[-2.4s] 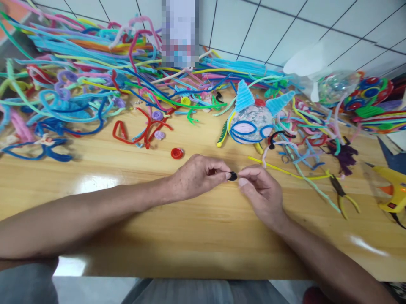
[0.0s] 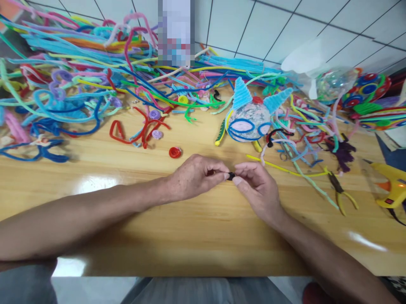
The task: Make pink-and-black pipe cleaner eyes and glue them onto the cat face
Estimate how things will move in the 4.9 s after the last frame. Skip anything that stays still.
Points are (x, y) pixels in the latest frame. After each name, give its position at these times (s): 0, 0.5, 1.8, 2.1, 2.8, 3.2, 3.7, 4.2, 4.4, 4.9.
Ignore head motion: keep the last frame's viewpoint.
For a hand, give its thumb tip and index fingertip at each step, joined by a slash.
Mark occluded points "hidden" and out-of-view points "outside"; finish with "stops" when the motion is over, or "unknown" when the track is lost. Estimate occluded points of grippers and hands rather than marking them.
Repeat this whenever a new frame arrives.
left hand: (226, 175)/(228, 180) (227, 175)/(229, 179) (227, 176)/(229, 179) (227, 175)/(229, 179) (227, 178)/(227, 184) (227, 178)/(228, 183) (226, 179)/(223, 185) (226, 184)/(219, 187) (230, 183)/(224, 187) (233, 183)/(224, 187)
right hand: (233, 178)/(235, 171) (236, 176)/(235, 176) (236, 177)/(235, 176) (234, 176)/(235, 171) (232, 179)/(231, 177) (232, 178)/(231, 179) (233, 177)/(234, 175) (229, 185)/(225, 176) stops

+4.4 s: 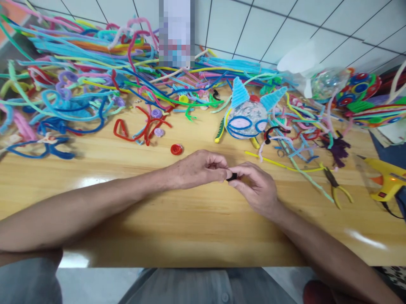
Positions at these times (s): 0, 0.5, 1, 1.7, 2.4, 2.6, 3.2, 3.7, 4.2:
black pipe cleaner coil: (232, 177) (233, 176) (232, 178) (231, 172) (222, 173) (222, 173) (200, 180) (199, 178) (210, 174)
pink pipe cleaner coil: hidden hidden hidden hidden (197, 177) (197, 179) (198, 177) (197, 178) (211, 177)
left hand: (230, 177)/(224, 181) (232, 176)/(224, 181) (231, 178)/(223, 186) (232, 165)/(226, 174) (197, 182)/(194, 169) (197, 182)/(197, 175) (198, 182)/(196, 176) (195, 185)/(197, 174) (194, 183)/(197, 170)
right hand: (228, 180)/(225, 172) (228, 179)/(225, 170) (227, 181)/(225, 173) (229, 175)/(226, 169) (224, 178)/(223, 171) (223, 179)/(222, 169) (203, 184)/(202, 179) (200, 182)/(198, 176) (210, 176)/(213, 170)

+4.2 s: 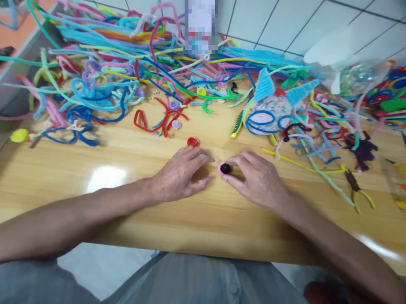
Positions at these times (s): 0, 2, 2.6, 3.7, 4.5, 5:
black pipe cleaner coil: (226, 169) (226, 171) (223, 162) stops
yellow hot glue gun: hidden (303, 171) (283, 170) (266, 174) stops
left hand: (210, 176)/(214, 164) (230, 179)/(227, 168) (228, 169)/(228, 163) (228, 166)/(224, 159) stops
right hand: (226, 171)/(228, 165) (273, 170)/(281, 166) (268, 171)/(270, 164) (269, 173)/(262, 169) (270, 172)/(264, 170) (270, 172)/(265, 171)

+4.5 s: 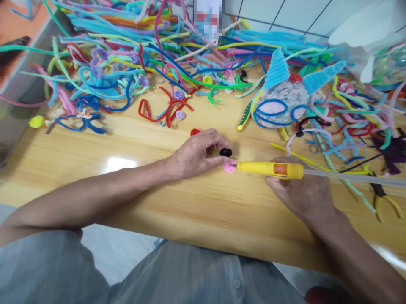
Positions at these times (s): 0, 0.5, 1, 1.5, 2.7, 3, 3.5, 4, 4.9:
black pipe cleaner coil: (226, 153) (226, 153) (226, 153) (226, 153) (224, 160) (225, 160) (229, 163) (227, 163) (226, 173)
pink pipe cleaner coil: (230, 167) (230, 167) (230, 167) (230, 167) (230, 167) (230, 167) (230, 167) (230, 167) (240, 165)
left hand: (231, 160)/(227, 153) (231, 160)/(227, 153) (231, 161)/(227, 154) (233, 161)/(227, 154) (225, 163)/(229, 162) (224, 163)/(229, 161) (232, 167)/(233, 165) (228, 165)/(233, 164) (229, 176)/(239, 172)
right hand: (278, 169)/(271, 166) (277, 168)/(271, 167) (278, 168)/(271, 168) (278, 168)/(272, 169) (277, 168)/(273, 167) (279, 168)/(277, 167) (276, 168)/(273, 167) (280, 169)/(275, 165) (286, 169)/(279, 164)

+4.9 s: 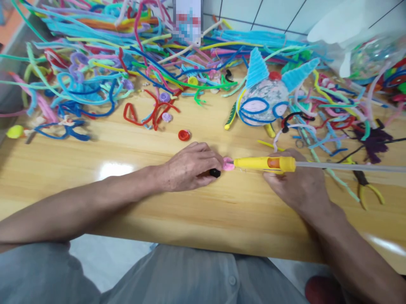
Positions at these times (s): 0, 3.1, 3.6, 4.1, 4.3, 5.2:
black pipe cleaner coil: (215, 173) (229, 164) stops
yellow hot glue gun: (265, 164) outside stops
left hand: (218, 175)/(227, 171) (233, 168)/(234, 164) (229, 170)/(228, 161) (226, 169)/(222, 162) (225, 167)/(222, 162) (223, 165)/(224, 162)
right hand: (274, 165)/(266, 160) outside (332, 182)/(332, 177) (235, 167)/(233, 164) (234, 166)/(232, 165) (233, 167)/(229, 165)

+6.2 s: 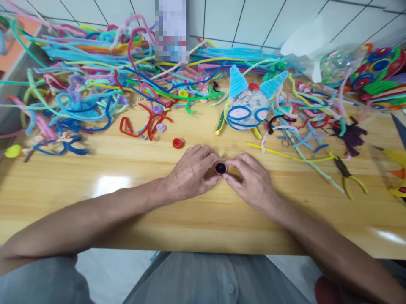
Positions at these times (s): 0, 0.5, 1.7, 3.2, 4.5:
black pipe cleaner coil: (220, 168) (221, 170) (226, 167) stops
pink pipe cleaner coil: (220, 171) (221, 172) (223, 166) (226, 163) (228, 163)
left hand: (220, 174)/(221, 164) (218, 172)/(220, 166) (227, 175)/(224, 165) (229, 167)/(223, 159) (230, 171)/(224, 160)
right hand: (226, 173)/(223, 167) (229, 173)/(225, 168) (231, 173)/(227, 166) (234, 170)/(230, 165) (233, 170)/(233, 163)

